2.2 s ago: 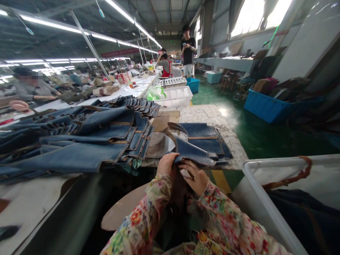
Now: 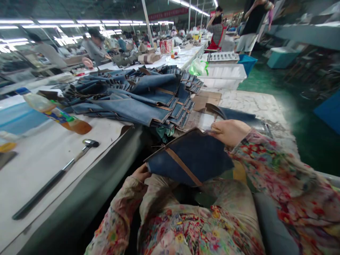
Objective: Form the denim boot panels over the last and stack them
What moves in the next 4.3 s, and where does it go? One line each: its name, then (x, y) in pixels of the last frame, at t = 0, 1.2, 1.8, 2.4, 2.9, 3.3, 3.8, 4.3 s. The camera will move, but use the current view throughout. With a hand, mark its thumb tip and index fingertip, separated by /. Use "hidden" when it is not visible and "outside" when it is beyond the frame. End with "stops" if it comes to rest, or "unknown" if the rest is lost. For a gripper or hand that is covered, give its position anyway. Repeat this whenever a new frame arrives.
blue denim boot panel: (190, 157) (187, 169) (183, 164) (183, 162) (181, 161) (187, 162) (187, 168) (187, 169)
small metal scraper: (211, 130) (226, 167) (226, 174) (220, 156) (211, 157) (195, 157) (191, 159) (189, 161)
left hand: (155, 173)/(153, 166) (200, 162)/(205, 155) (211, 165)/(211, 157) (217, 168)/(216, 158) (204, 165)/(205, 157) (191, 163)/(193, 157) (183, 171)/(185, 162) (185, 165)/(185, 160)
right hand: (208, 135)/(215, 137) (224, 170)/(221, 164) (227, 176)/(221, 169) (225, 162)/(222, 152) (213, 163)/(209, 156) (199, 164)/(194, 157) (195, 164)/(191, 158) (193, 164)/(188, 160)

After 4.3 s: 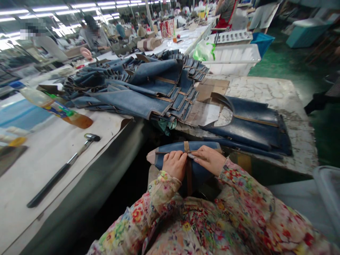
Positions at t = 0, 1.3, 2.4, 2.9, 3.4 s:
small metal scraper: (191, 156) (183, 153) (163, 154) (187, 156) (199, 157)
left hand: (186, 159)/(187, 155) (178, 161)/(180, 154) (156, 161)/(158, 154) (141, 159)/(143, 154) (67, 159)/(67, 160)
right hand: (196, 159)/(190, 155) (186, 157)/(181, 154) (167, 158)/(164, 157) (196, 160)/(187, 156) (205, 163)/(198, 157)

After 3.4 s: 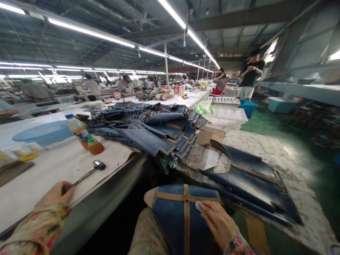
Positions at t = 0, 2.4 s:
black-handled hammer: (72, 184) (169, 217)
small metal scraper: (199, 205) (208, 212)
left hand: (73, 184)/(71, 186) (172, 222)/(169, 232)
right hand: (206, 214)/(198, 205) (214, 222)/(208, 210)

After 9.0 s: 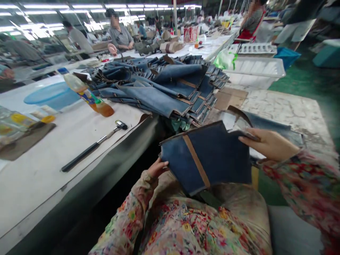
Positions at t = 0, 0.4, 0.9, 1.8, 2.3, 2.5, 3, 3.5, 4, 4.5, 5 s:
blue denim boot panel: (205, 157) (205, 169) (204, 159) (200, 159) (201, 159) (200, 159) (202, 156) (201, 162) (203, 162) (202, 162) (203, 159)
small metal scraper: (249, 135) (248, 149) (241, 178) (255, 177) (243, 163) (238, 161) (217, 158) (206, 157) (207, 159) (206, 159) (205, 158)
left hand: (168, 162)/(169, 153) (165, 144)/(166, 139) (217, 165)/(223, 156) (228, 168)/(228, 159) (239, 172)/(237, 162) (233, 171)/(233, 162) (210, 165)/(213, 158) (197, 169)/(201, 159) (199, 167)/(201, 156) (200, 162)/(200, 159) (202, 164)/(203, 161)
right hand: (239, 142)/(240, 141) (245, 152)/(241, 149) (241, 182)/(238, 168) (251, 180)/(253, 166) (249, 172)/(246, 161) (245, 170)/(239, 160) (220, 166)/(214, 158) (210, 164)/(206, 156) (212, 164)/(206, 159) (211, 163)/(204, 159) (208, 161)/(203, 158)

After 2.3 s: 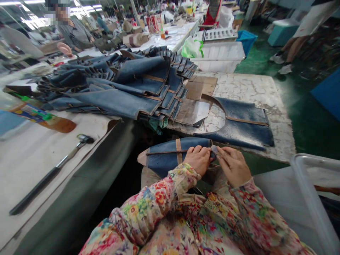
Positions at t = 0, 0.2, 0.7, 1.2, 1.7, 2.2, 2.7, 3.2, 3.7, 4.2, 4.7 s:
small metal scraper: (215, 149) (210, 149) (190, 151) (181, 153) (182, 155) (181, 155) (180, 154) (181, 151) (166, 154) (147, 155) (178, 155)
left hand: (212, 160)/(210, 150) (207, 159)/(206, 151) (186, 159)/(188, 152) (173, 167)/(176, 156) (175, 164)/(176, 153) (175, 160)/(175, 156) (177, 161)/(179, 157) (170, 162)/(173, 155) (161, 163)/(164, 155) (146, 165)/(146, 157) (171, 163)/(174, 155)
right hand: (220, 157)/(216, 147) (216, 157)/(210, 148) (194, 158)/(189, 152) (185, 159)/(180, 152) (186, 159)/(181, 154) (185, 158)/(180, 155) (183, 157)/(179, 154) (185, 155)/(180, 151) (168, 158)/(164, 154) (151, 159)/(148, 157) (183, 160)/(178, 155)

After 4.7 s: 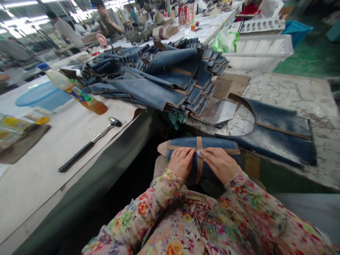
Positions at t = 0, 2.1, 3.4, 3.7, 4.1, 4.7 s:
black-handled hammer: (92, 142) (95, 142) (172, 162) (184, 164) (212, 166) (177, 167)
small metal scraper: (200, 152) (234, 154) (231, 161) (230, 162) (230, 166) (230, 165)
left hand: (192, 159)/(195, 151) (99, 146)/(94, 152) (169, 173)/(169, 173) (176, 172)/(177, 170) (205, 171)/(201, 172) (171, 177)/(171, 177)
right hand: (206, 158)/(200, 152) (237, 162)/(234, 153) (236, 170)/(234, 159) (235, 172)/(234, 161) (235, 175)/(232, 163) (233, 174)/(233, 162)

